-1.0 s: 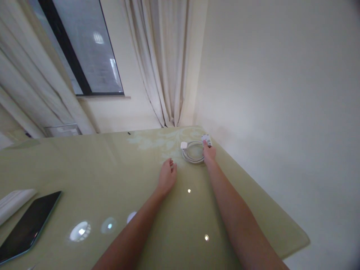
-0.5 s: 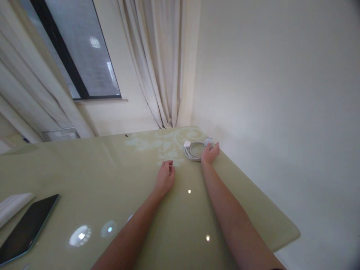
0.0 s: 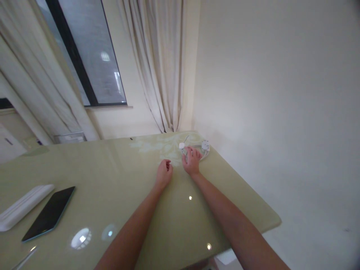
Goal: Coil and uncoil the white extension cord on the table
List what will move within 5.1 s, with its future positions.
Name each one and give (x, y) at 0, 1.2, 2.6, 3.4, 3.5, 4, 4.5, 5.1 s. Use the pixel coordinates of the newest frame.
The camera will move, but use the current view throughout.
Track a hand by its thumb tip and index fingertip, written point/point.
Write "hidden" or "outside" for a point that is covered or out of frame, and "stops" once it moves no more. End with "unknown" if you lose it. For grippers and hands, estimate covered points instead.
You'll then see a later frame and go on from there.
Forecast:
white extension cord with plug and socket block: (195, 150) (197, 151) (194, 151) (194, 152) (194, 151) (182, 161) (170, 173) (162, 176)
left hand: (170, 165)/(171, 162) (169, 165)/(171, 166) (168, 181)/(169, 183) (168, 182)/(170, 184) (168, 182)/(170, 184) (155, 176)/(157, 176) (152, 172)/(152, 179) (145, 172)/(151, 170)
right hand: (185, 154)/(185, 148) (193, 161)/(195, 158) (194, 160)/(195, 156) (194, 160)/(197, 156) (193, 159)/(197, 158) (171, 173)/(175, 170) (159, 185)/(162, 181) (163, 175)/(163, 174)

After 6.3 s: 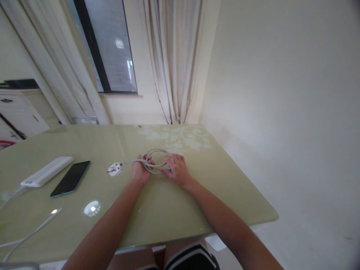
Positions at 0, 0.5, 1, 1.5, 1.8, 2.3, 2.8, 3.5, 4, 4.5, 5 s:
white extension cord with plug and socket block: (154, 162) (157, 162) (159, 162) (160, 159) (164, 154) (165, 159) (166, 160) (168, 159) (171, 163) (166, 162) (159, 155)
left hand: (142, 156)/(148, 154) (152, 151)/(154, 152) (153, 154)/(154, 153) (155, 155)/(155, 152) (147, 153)/(155, 150) (136, 154)/(144, 157) (145, 149)/(146, 156) (142, 149)/(146, 152) (150, 153)/(150, 157) (141, 151)/(140, 151) (110, 156)/(107, 159)
right hand: (161, 169)/(161, 159) (159, 168)/(159, 166) (162, 165)/(162, 160) (169, 161)/(165, 153) (176, 155)/(180, 143) (182, 150)/(181, 147) (187, 149)/(187, 147) (219, 142)/(207, 145) (191, 145)/(182, 153) (209, 141)/(200, 147) (223, 142)/(217, 145)

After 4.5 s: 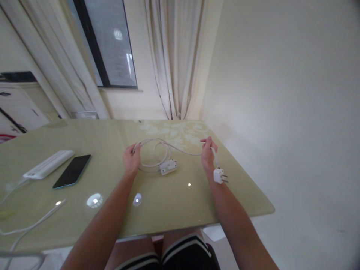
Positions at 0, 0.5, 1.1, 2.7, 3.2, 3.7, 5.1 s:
white extension cord with plug and socket block: (166, 156) (159, 149) (163, 147) (170, 183) (167, 141) (154, 136) (167, 154)
left hand: (141, 145)/(140, 146) (111, 149)/(108, 153) (137, 166)/(137, 167) unknown
right hand: (210, 136)/(200, 142) (223, 137)/(218, 140) (221, 136)/(217, 141) (272, 85)/(271, 90) outside/(265, 3) (197, 118)/(195, 130) (178, 144)/(172, 153)

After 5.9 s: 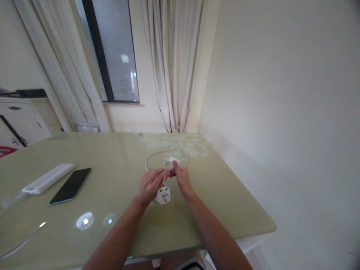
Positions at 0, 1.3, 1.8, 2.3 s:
white extension cord with plug and socket block: (167, 169) (163, 169) (160, 170) (157, 170)
left hand: (165, 176)/(169, 170) (167, 169)/(163, 169) (160, 164)/(159, 164) (156, 163)/(152, 163)
right hand: (175, 160)/(169, 174) (173, 161)/(174, 165) (160, 176)/(167, 156) (171, 173)/(163, 161)

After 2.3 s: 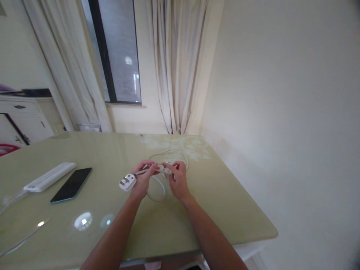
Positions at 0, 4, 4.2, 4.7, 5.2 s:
white extension cord with plug and socket block: (157, 172) (163, 163) (164, 168) (164, 151) (167, 142)
left hand: (156, 164)/(153, 164) (94, 151)/(89, 154) (113, 134)/(108, 140) (154, 131)/(157, 128) (173, 144)/(170, 155)
right hand: (171, 175)/(164, 163) (272, 138)/(280, 144) (233, 135)/(238, 135) (184, 132)/(185, 133) (180, 135)/(177, 135)

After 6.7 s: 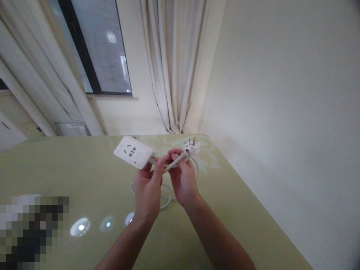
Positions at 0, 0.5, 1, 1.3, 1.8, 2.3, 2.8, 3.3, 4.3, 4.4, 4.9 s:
white extension cord with plug and socket block: (162, 163) (154, 165) (157, 164) (162, 165) (157, 168) (156, 175) (146, 179) (136, 196) (141, 190) (139, 193) (137, 196)
left hand: (164, 159)/(166, 158) (147, 153)/(145, 160) (158, 153)/(160, 157) (177, 166)/(170, 161) (171, 165)/(164, 172) (170, 166)/(163, 168) (153, 159)/(147, 163) (131, 146)/(129, 155) (138, 149)/(138, 155) (136, 148)/(138, 153) (114, 141)/(115, 150)
right hand: (173, 155)/(172, 154) (158, 171)/(160, 149) (170, 153)/(169, 151) (182, 146)/(180, 159) (180, 143)/(176, 161) (178, 145)/(185, 136) (170, 157)/(166, 160) (159, 206)/(159, 203) (161, 168)/(169, 168) (156, 172)/(159, 166) (172, 188)/(182, 195)

